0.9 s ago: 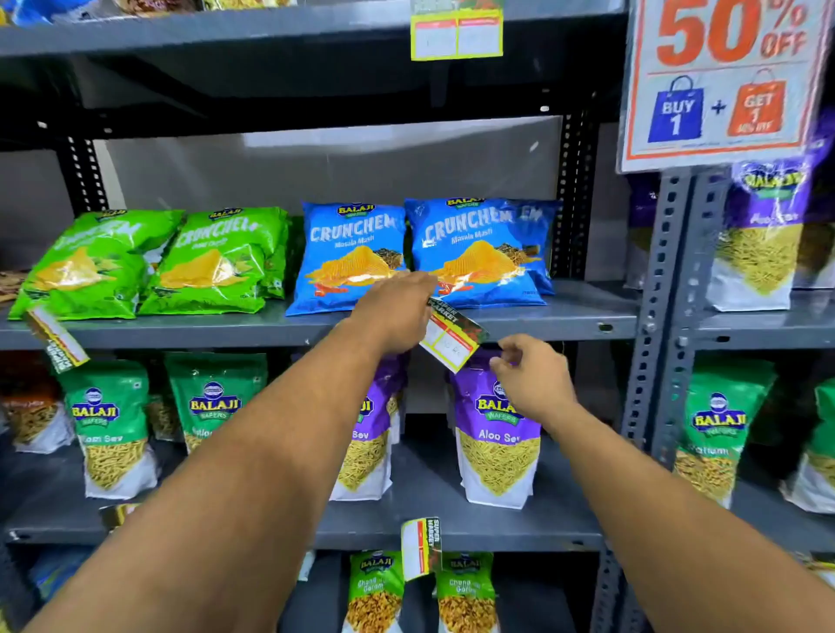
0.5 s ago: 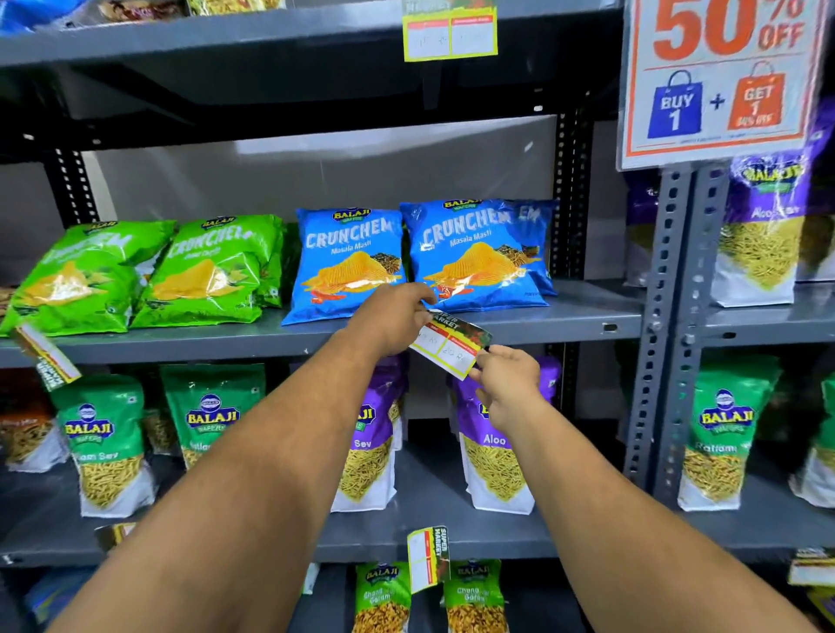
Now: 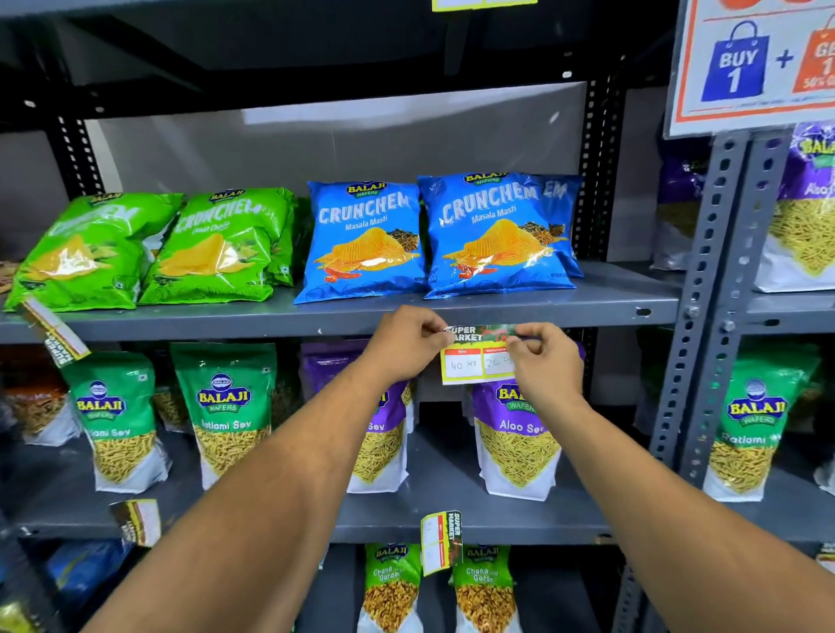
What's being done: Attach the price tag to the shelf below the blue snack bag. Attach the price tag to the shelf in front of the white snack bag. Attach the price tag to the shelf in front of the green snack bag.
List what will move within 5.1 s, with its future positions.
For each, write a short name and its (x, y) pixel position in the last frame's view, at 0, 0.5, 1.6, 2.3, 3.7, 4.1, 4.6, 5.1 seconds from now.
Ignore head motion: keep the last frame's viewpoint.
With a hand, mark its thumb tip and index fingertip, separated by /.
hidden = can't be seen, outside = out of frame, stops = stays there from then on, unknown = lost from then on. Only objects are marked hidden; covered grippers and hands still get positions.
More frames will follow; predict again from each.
yellow supermarket price tag: (479, 355) (486, 353) (484, 337) (488, 334) (488, 334) (488, 334) (488, 334) hidden
yellow supermarket price tag: (441, 542) (441, 542) (441, 542) (443, 541) (457, 557) (456, 555) (465, 557) (465, 557)
left hand: (452, 336)/(447, 341) (458, 332)/(451, 339) (460, 314)/(423, 339) (448, 514)/(441, 502) (425, 534)/(422, 542) (427, 527)/(407, 522) (363, 554)/(355, 559) (189, 580)/(181, 583)
right hand: (511, 338)/(516, 329) (517, 326)/(523, 330) (516, 309)/(542, 327) (470, 589)/(465, 584) (481, 535)/(481, 536) (478, 524)/(494, 521) (507, 520)/(514, 521) (383, 545)/(380, 528)

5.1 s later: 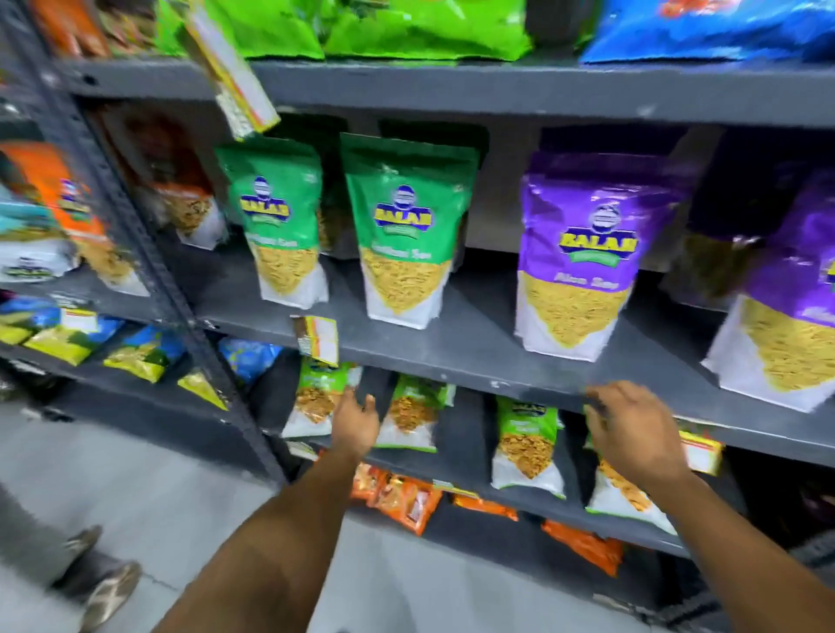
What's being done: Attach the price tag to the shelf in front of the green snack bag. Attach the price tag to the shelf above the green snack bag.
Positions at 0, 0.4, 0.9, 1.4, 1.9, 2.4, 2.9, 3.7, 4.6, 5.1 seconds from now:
yellow supermarket price tag: (317, 338) (317, 338) (301, 354) (296, 363) (292, 350) (267, 339) stops
yellow supermarket price tag: (228, 72) (228, 72) (228, 72) (228, 72) (228, 72) (228, 72) (223, 80) (239, 147) (233, 113) (225, 106)
left hand: (370, 400)/(358, 399) (296, 367)/(302, 366) (299, 358)/(295, 358) (287, 351)/(284, 353) (282, 335)/(281, 338) (274, 301)/(265, 298) (244, 137)/(245, 131) (203, 113)/(195, 118) (194, 75)/(201, 96) (193, 62)/(162, 75)
right hand: (594, 417)/(590, 399) (360, 344)/(355, 323) (308, 341)/(311, 343) (325, 356)/(336, 369) (324, 345)/(338, 360) (304, 326)/(335, 336) (168, 33)/outside (258, 125)/(265, 118) (236, 68)/(249, 70) (231, 62)/(270, 58)

